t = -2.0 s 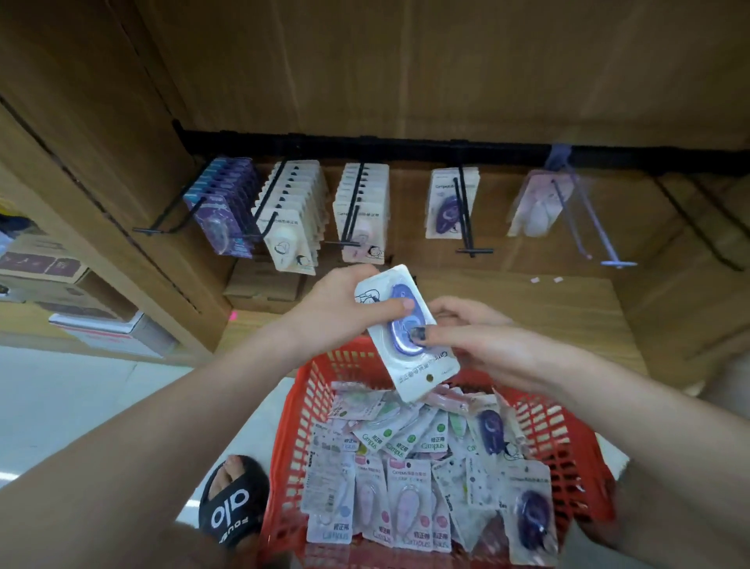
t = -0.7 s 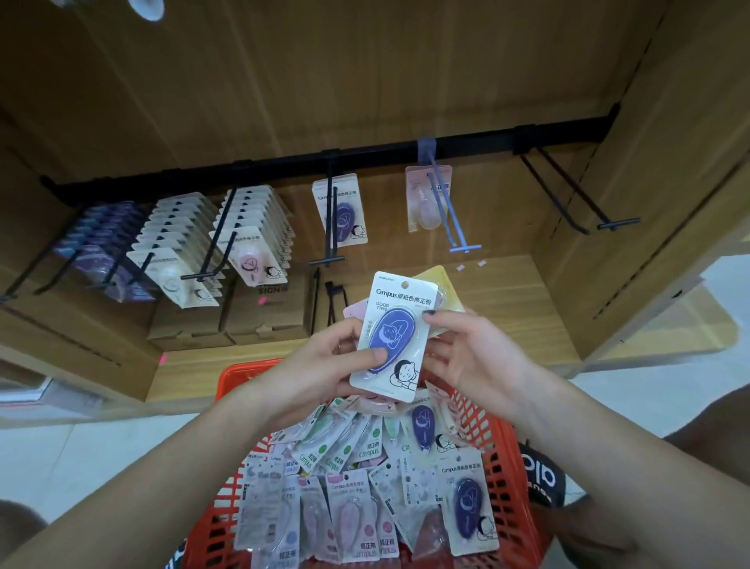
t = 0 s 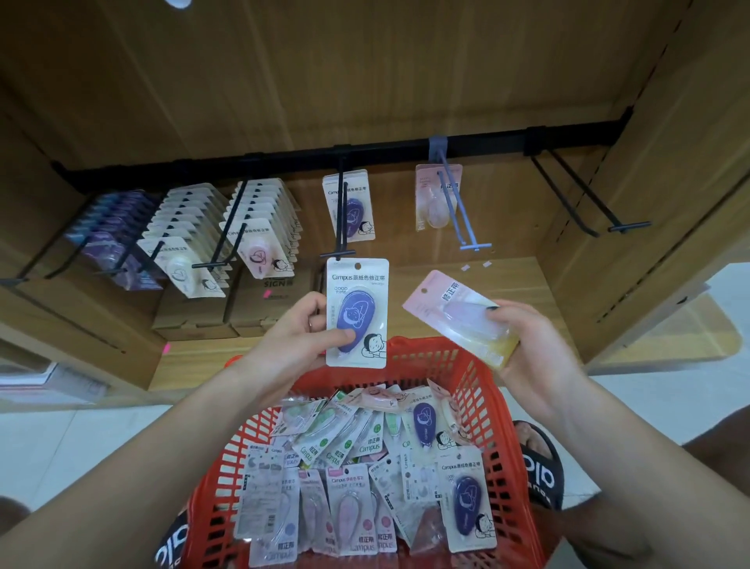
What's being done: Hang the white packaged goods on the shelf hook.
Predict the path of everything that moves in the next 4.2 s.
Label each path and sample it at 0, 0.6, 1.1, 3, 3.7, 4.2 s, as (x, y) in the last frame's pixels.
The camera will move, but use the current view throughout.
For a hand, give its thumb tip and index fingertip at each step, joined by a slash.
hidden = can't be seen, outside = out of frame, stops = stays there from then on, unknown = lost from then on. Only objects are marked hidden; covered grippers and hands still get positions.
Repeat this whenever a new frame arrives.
purple correction tape on white card: (356, 313) (354, 305) (354, 297) (351, 217) stops
pink and yellow correction tape pack: (462, 318) (451, 328) (471, 290) (438, 205) stops
purple correction tape on white card: (425, 421) (425, 421) (425, 421) (425, 421) (425, 421) (408, 419)
left hand: (356, 335)/(348, 318) (352, 328)/(343, 312) (354, 317)/(343, 305) (343, 269)/(322, 277) (330, 435)/(316, 413) (357, 432)/(339, 384)
right hand: (485, 317)/(479, 306) (465, 343)/(442, 325) (474, 307)/(472, 294) (451, 267)/(467, 272) (437, 439)/(430, 420) (412, 430)/(399, 416)

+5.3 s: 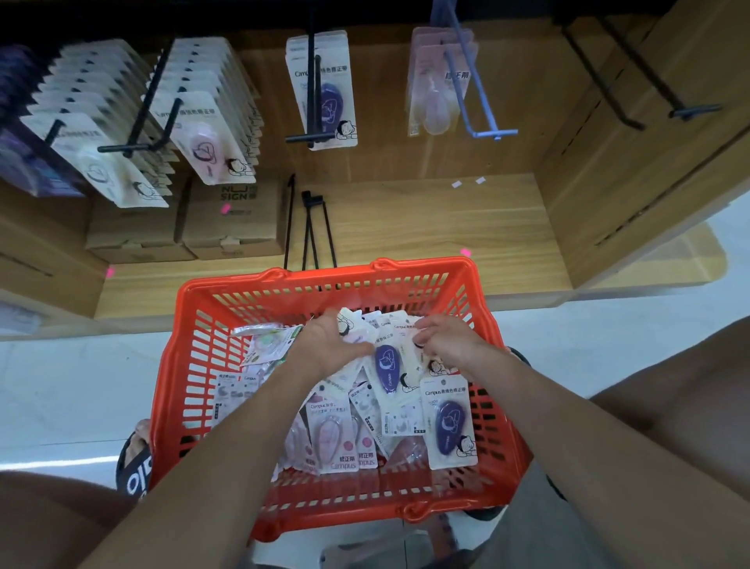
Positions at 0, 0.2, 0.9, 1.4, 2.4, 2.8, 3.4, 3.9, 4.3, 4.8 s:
pink correction tape on white card: (354, 332) (371, 353) (373, 368) (380, 382) (237, 325) (186, 352) (155, 340) outside outside outside
white correction tape on white card: (429, 348) (423, 347) (427, 337) (445, 411) (324, 276) (247, 272) (216, 269) (126, 243) (59, 221) (97, 186)
purple correction tape on white card: (449, 422) (449, 422) (449, 422) (449, 434) (287, 319) (197, 301) (169, 292) (10, 309) outside outside
left hand: (373, 345)/(336, 315) (377, 337)/(343, 331) (387, 360)/(346, 329) (394, 368)/(364, 334) (249, 292)/(243, 272) (207, 305)/(192, 271) (162, 276)/(124, 242) (10, 295)/outside outside outside
right hand: (435, 354)/(416, 334) (426, 350)/(425, 331) (430, 344)/(428, 331) (444, 426)/(429, 361) (327, 289)/(301, 268) (245, 277)/(224, 260) (219, 261)/(222, 256) (126, 242)/(124, 210) (55, 214)/(50, 186) (80, 169)/(117, 177)

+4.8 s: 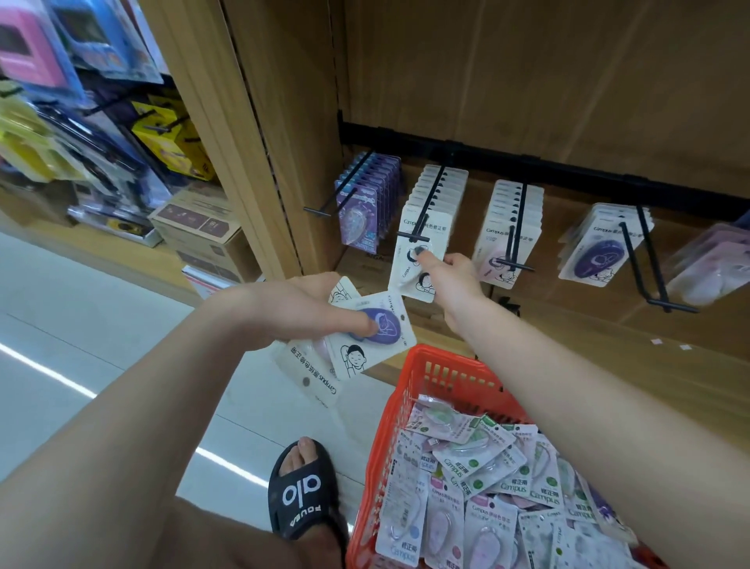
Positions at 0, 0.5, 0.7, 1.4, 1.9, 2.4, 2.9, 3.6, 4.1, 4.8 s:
pink correction tape on white card: (316, 348) (359, 345) (369, 344) (421, 347) (433, 356) (485, 362) (502, 351) (514, 344) (516, 322) (548, 352)
purple correction tape on white card: (370, 333) (416, 333) (429, 337) (477, 358) (478, 360) (534, 371) (538, 364) (543, 375) (555, 348) (590, 353)
purple correction tape on white card: hidden hidden hidden hidden (487, 313) (576, 324) (619, 349) (616, 285) (621, 260) (621, 260)
left hand: (382, 335)/(354, 317) (416, 336)/(405, 315) (430, 343)/(422, 314) (457, 359)/(469, 323) (460, 360)/(482, 321) (516, 370)/(526, 339) (521, 366)/(533, 328) (525, 376)/(540, 331) (548, 346)/(543, 307) (574, 371)/(573, 329)
right hand: (418, 248)/(428, 257) (445, 302)/(419, 311) (466, 303)/(427, 311) (488, 311)/(449, 316) (500, 320)/(488, 319) (575, 346)/(571, 334) (620, 363)/(615, 353) (617, 291)/(615, 297) (612, 279)/(620, 306) (603, 350)/(584, 341)

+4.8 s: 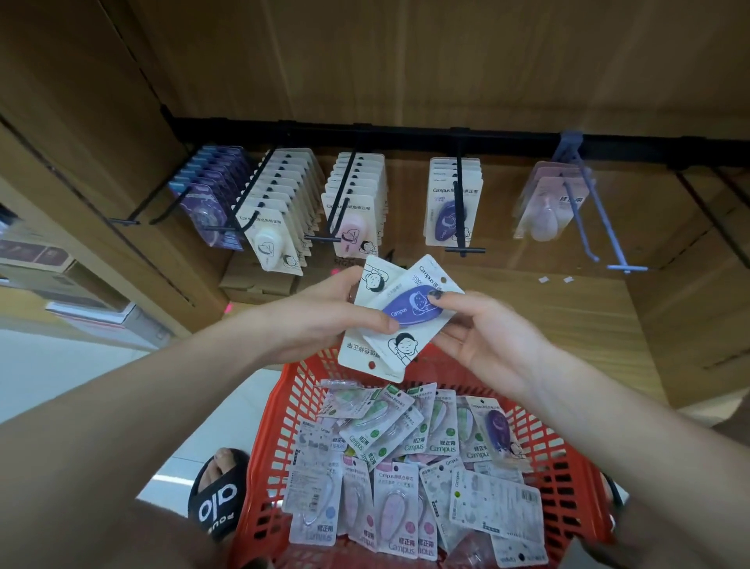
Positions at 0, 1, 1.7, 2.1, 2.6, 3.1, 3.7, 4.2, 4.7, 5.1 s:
pink correction tape on white card: (375, 317) (366, 283) (344, 294) (339, 282) (337, 278) (346, 250) (350, 234) stops
purple correction tape on white card: (409, 310) (402, 324) (445, 316) (456, 289) (466, 287) (452, 286) (453, 257) (451, 225) stops
left hand: (394, 331)/(400, 289) (335, 276)/(336, 274) (342, 294)/(329, 261) (335, 278)/(327, 259) (333, 270)/(332, 252) (343, 242)/(340, 219) (343, 231)/(332, 200) (341, 266)/(315, 255) (376, 453)/(354, 417) (379, 495)/(364, 441)
right hand: (428, 303)/(423, 298) (420, 314)/(414, 305) (446, 308)/(454, 287) (457, 279)/(457, 259) (469, 272)/(475, 274) (458, 274)/(460, 276) (459, 253)/(457, 252) (452, 211)/(466, 245) (449, 373)/(450, 372) (500, 538)/(490, 477)

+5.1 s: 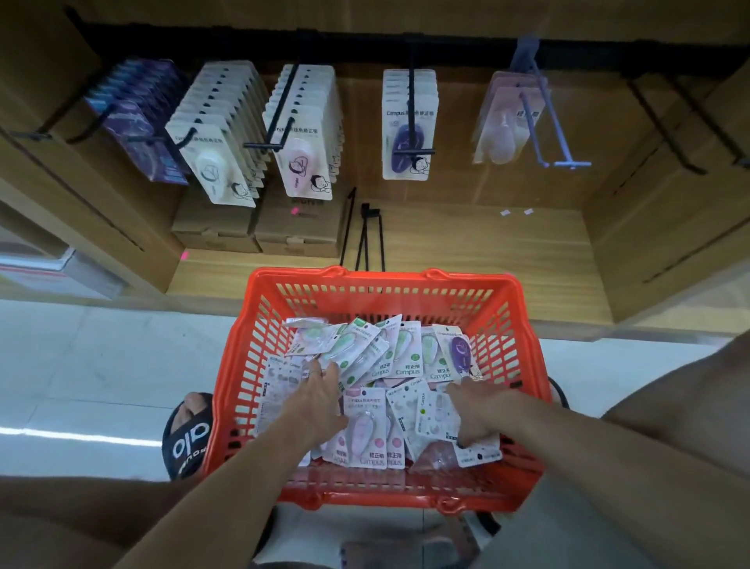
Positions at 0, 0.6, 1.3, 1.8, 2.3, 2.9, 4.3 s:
purple correction tape on white card: (459, 354) (459, 354) (459, 354) (459, 354) (462, 358) (453, 350) (378, 379)
pink and yellow correction tape pack: (448, 418) (447, 427) (449, 414) (441, 398) (397, 397) (396, 394) (440, 387)
left hand: (348, 417)/(332, 372) (330, 413)/(327, 388) (354, 401)/(348, 370) (421, 384)/(390, 359) (393, 385)/(392, 362) (390, 375)/(375, 342) (375, 360)/(384, 359)
right hand: (459, 441)/(451, 394) (441, 439)/(442, 361) (463, 448)/(441, 381) (453, 393)/(446, 393) (469, 384)/(457, 358) (483, 367)/(465, 340) (458, 397)/(447, 377)

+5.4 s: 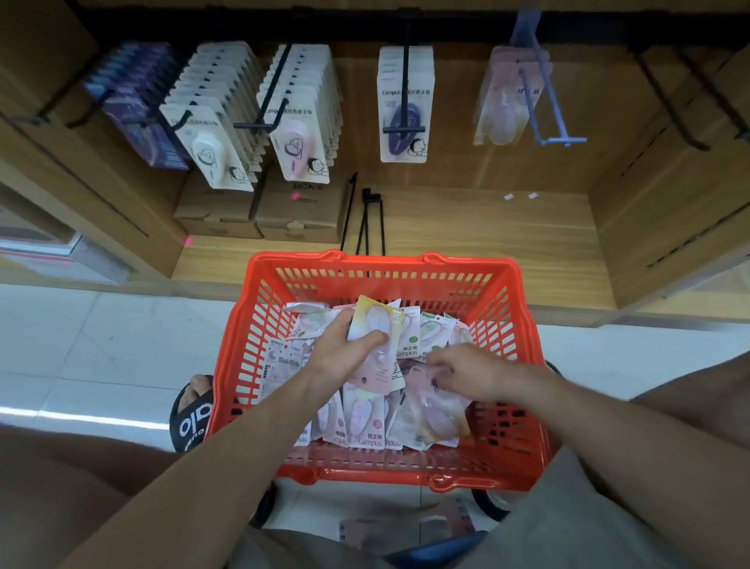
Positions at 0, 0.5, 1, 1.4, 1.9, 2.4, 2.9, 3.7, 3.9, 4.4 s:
purple correction tape on white card: hidden (375, 225) (395, 220) (401, 221) (404, 209) (394, 197) (422, 236) (427, 230) (421, 217) (423, 216)
pink and yellow correction tape pack: (373, 344) (407, 262) (423, 236) (428, 235) (433, 226) (424, 206) (445, 235) (478, 229) (521, 206) (520, 192)
pink and yellow correction tape pack: (435, 405) (475, 243) (536, 199) (527, 187) (514, 124) (514, 104) stops
left hand: (383, 332)/(379, 320) (425, 245)/(419, 232) (436, 221)/(430, 208) (444, 223)/(436, 209) (449, 216)/(440, 201) (438, 191)/(428, 175) (461, 221)/(457, 219) (456, 197)/(444, 201) (437, 202)/(435, 180) (440, 202)/(438, 179)
right hand: (443, 378)/(446, 382) (488, 215)/(472, 207) (552, 172)/(541, 164) (547, 168)/(535, 159) (528, 99)/(534, 119) (521, 160)/(513, 167) (462, 215)/(455, 182) (483, 256)/(465, 225) (514, 237)/(503, 199) (512, 213)/(504, 206)

